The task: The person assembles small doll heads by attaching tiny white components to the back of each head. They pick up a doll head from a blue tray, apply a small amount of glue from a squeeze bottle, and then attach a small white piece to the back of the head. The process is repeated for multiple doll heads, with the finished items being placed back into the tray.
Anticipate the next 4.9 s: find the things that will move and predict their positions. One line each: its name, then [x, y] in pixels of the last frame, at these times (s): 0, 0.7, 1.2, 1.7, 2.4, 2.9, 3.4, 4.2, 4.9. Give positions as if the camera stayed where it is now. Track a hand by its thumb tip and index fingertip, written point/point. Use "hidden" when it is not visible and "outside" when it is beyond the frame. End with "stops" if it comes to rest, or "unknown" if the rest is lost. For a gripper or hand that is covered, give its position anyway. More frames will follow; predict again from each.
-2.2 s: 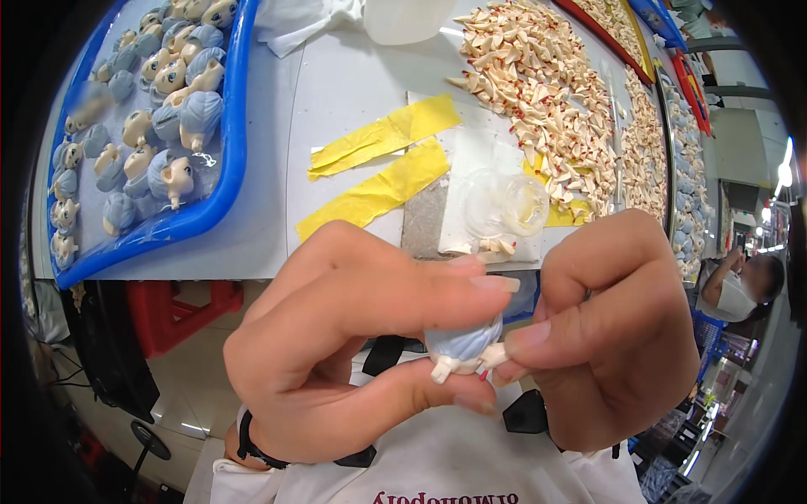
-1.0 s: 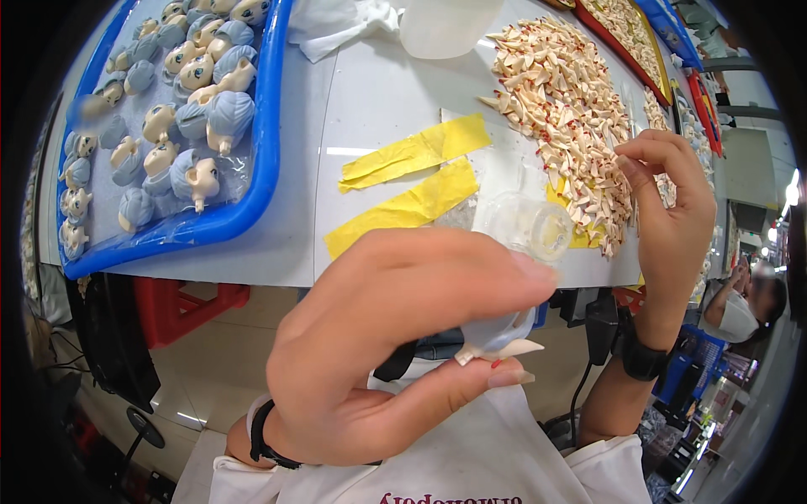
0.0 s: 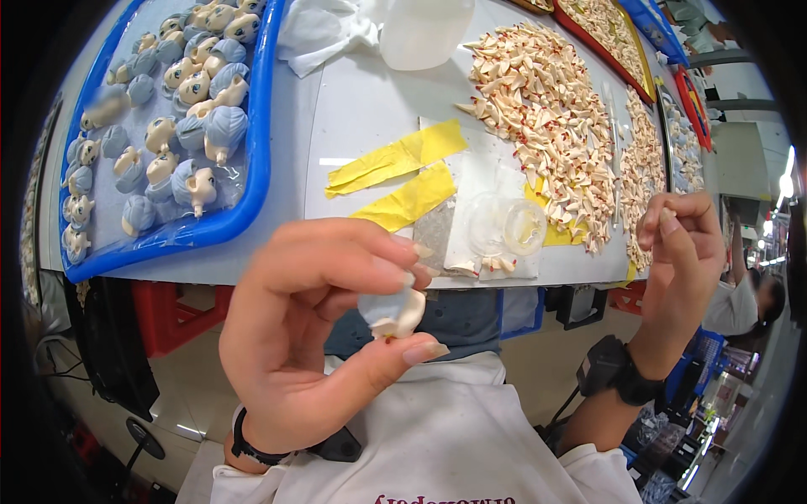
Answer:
blue-haired doll head: [391, 310] [406, 326] [406, 335] [423, 342] [461, 346] [459, 347] [700, 233] hidden hidden
small cream pointed ear piece: [410, 312] [396, 351] [376, 323] [390, 331] [422, 339] [423, 355] hidden hidden hidden
small cream pointed ear piece: [663, 214] [623, 269] [627, 234] [544, 224] [537, 330] [488, 348] hidden hidden hidden
left hand: [434, 365]/[378, 269] [436, 384]/[401, 337] [452, 391]/[416, 306] [452, 408]/[430, 313] [490, 451]/[450, 289] [488, 433]/[445, 305] [172, 205]/[128, 124] [163, 177]/[188, 94] [170, 176]/[162, 114]
right hand: [669, 215]/[667, 207] [619, 284]/[627, 253] [625, 246]/[632, 227] [570, 230]/[586, 223] [543, 330]/[574, 313] [498, 353]/[531, 327] [700, 232]/[698, 214] [644, 200]/[648, 188] [687, 203]/[687, 194]

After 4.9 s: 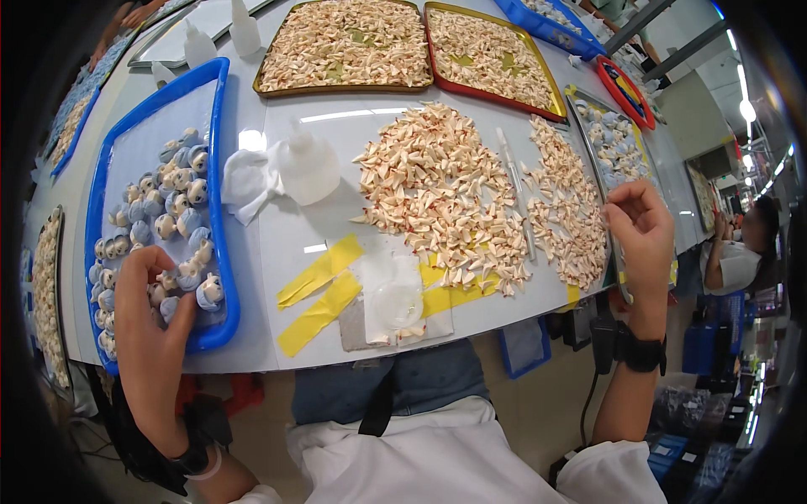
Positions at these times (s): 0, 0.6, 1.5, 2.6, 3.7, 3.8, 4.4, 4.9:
blue-haired doll head: [168, 280] [142, 275] [286, 372] [325, 416] hidden hidden [343, 383] [324, 377]
small cream pointed ear piece: [604, 209] [553, 239] [411, 314] [485, 362] [392, 426] [396, 425] [358, 390] [340, 385]
left hand: [178, 303]/[163, 264] [148, 302]/[131, 277] [291, 396]/[281, 341] [339, 461]/[318, 394] [412, 436]/[372, 400] [413, 430]/[375, 400] [372, 404]/[339, 360] [362, 411]/[311, 354]
right hand: [612, 205]/[611, 196] [605, 262]/[608, 247] [447, 295]/[428, 287] [483, 369]/[493, 339] [410, 402]/[404, 419] [414, 396]/[404, 416] [463, 221]/[451, 204] [496, 189]/[485, 174]

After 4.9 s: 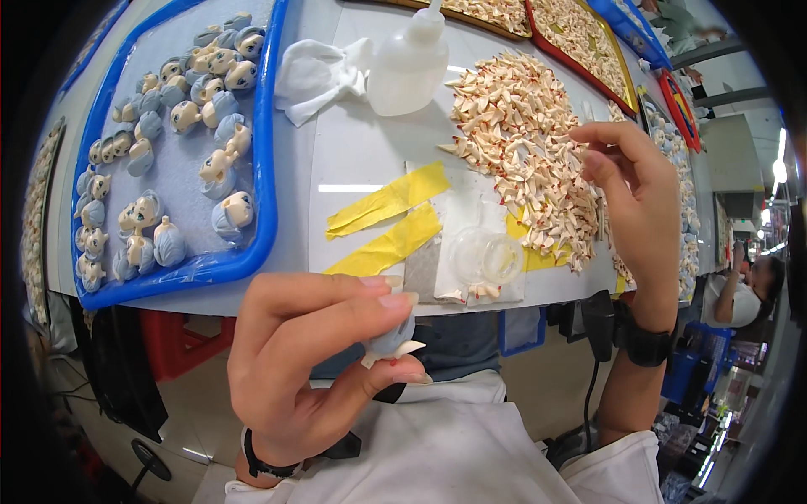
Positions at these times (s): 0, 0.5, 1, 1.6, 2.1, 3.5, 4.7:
blue-haired doll head: [390, 335] [383, 340] [389, 336] [402, 353] [411, 353] [687, 237] hidden
blue-haired doll head: [169, 243] [169, 243] [169, 243] [169, 243] [169, 243] hidden [186, 194]
small cream pointed ear piece: [410, 348] [405, 351] [406, 351] [397, 351] [388, 350] hidden hidden
small cream pointed ear piece: hidden [605, 141] [610, 185] [611, 247] [513, 259] hidden hidden
left hand: [427, 382]/[381, 304] [422, 384]/[375, 310] [421, 379]/[386, 316] [429, 386]/[397, 353] [441, 419]/[416, 342] [182, 238]/[144, 173] [212, 209]/[180, 164]
right hand: [590, 160]/[584, 142] [621, 158]/[617, 142] [658, 162]/[648, 152] [610, 256]/[627, 241] [545, 264]/[549, 259] [686, 241]/[686, 223] [655, 203]/[658, 198]

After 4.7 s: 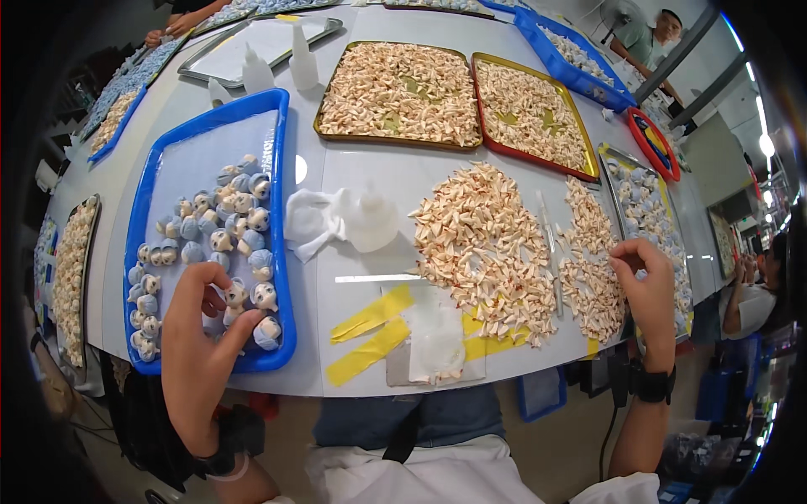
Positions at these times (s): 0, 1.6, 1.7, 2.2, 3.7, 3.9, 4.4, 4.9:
blue-haired doll head: [235, 315] [369, 416] [369, 414] [380, 411] [365, 403] [356, 400] [375, 423] [394, 417]
small cream pointed ear piece: [612, 257] [531, 317] [529, 313] [466, 357] [380, 408] [371, 403] [379, 422] [371, 408]
small cream pointed ear piece: hidden hidden hidden hidden [529, 267] [552, 263] [471, 341] [464, 356]
left hand: [249, 319]/[223, 287] [379, 449]/[360, 395] [382, 446]/[363, 392] [388, 445]/[372, 389] [399, 429]/[355, 382] [390, 427]/[344, 377] [405, 444]/[368, 397] [407, 464]/[388, 405]
right hand: [620, 261]/[622, 255] [528, 319]/[545, 302] [525, 317]/[542, 300] [488, 353]/[481, 336] [543, 272]/[537, 260] [560, 268]/[555, 254] [492, 344]/[493, 338] [476, 363]/[481, 356]

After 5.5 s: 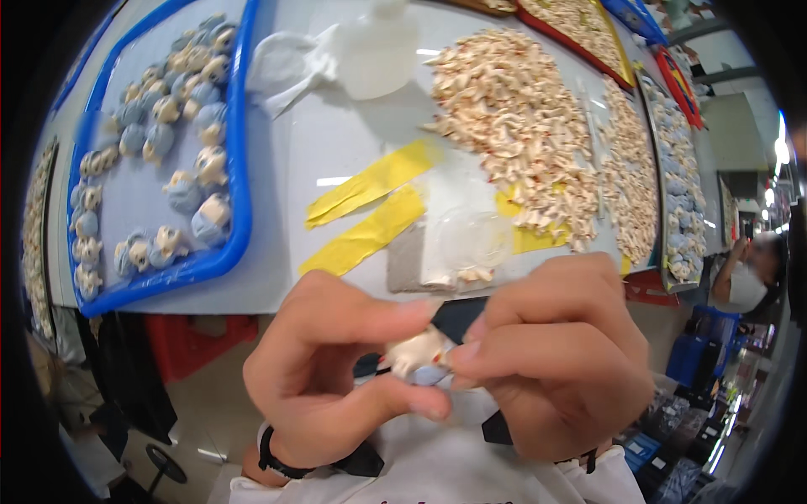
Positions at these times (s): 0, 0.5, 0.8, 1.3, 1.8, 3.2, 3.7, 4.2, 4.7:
blue-haired doll head: [420, 357] [692, 218] hidden hidden hidden hidden hidden hidden hidden
blue-haired doll head: [183, 193] [183, 193] [183, 193] [157, 186] [155, 288] [350, 321] [365, 323] [422, 347] [352, 317]
small cream pointed ear piece: hidden hidden hidden hidden [653, 253] [565, 209] [483, 242] [445, 363] [375, 329]
left hand: [444, 402]/[392, 320] [150, 241]/[126, 183] [159, 233]/[165, 187] [182, 226]/[173, 190] [236, 320]/[197, 277] [390, 387]/[347, 284] [403, 404]/[364, 285] [442, 389]/[421, 315] [411, 361]/[342, 285]
right hand: [459, 372]/[479, 340] [695, 231]/[700, 211] [672, 219]/[674, 194] [643, 194]/[649, 187] [659, 241]/[666, 228] [571, 205]/[587, 188] [525, 236]/[515, 211] [447, 350]/[469, 348] [580, 188]/[577, 154]

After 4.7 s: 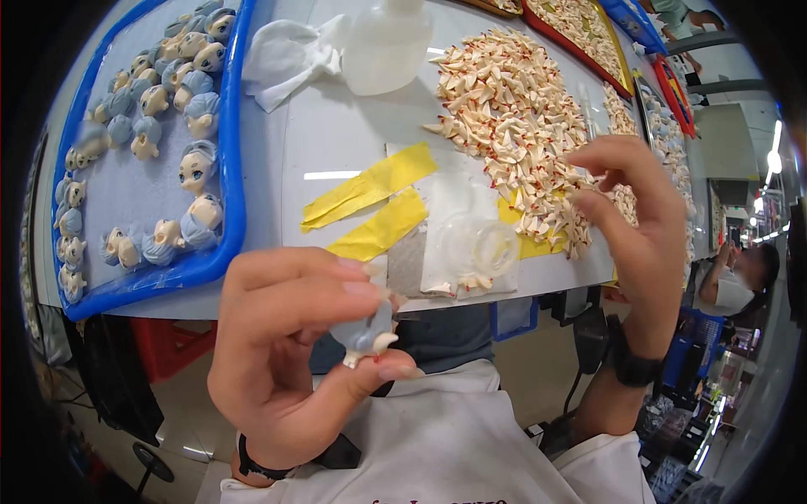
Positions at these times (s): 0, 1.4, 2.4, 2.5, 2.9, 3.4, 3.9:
blue-haired doll head: [366, 330] [353, 337] [366, 353] [371, 344] [398, 344] [443, 352] [444, 359]
small cream pointed ear piece: [385, 340] [364, 353] [359, 351] [359, 350] [357, 349] [407, 362] [413, 371]
small cream pointed ear piece: hidden hidden [575, 235] [551, 244] [516, 250] [516, 341] [480, 356]
left hand: [419, 371]/[353, 294] [404, 401]/[337, 293] [409, 434]/[363, 393] [409, 427]/[365, 377] [421, 400]/[379, 303] [477, 424]/[425, 299] [471, 414]/[433, 318]
right hand: [589, 200]/[589, 167] [654, 215]/[662, 194] [573, 247]/[599, 227] [551, 255]/[574, 237] [540, 254]/[546, 249] [506, 342]/[544, 324] [472, 405]/[519, 335]

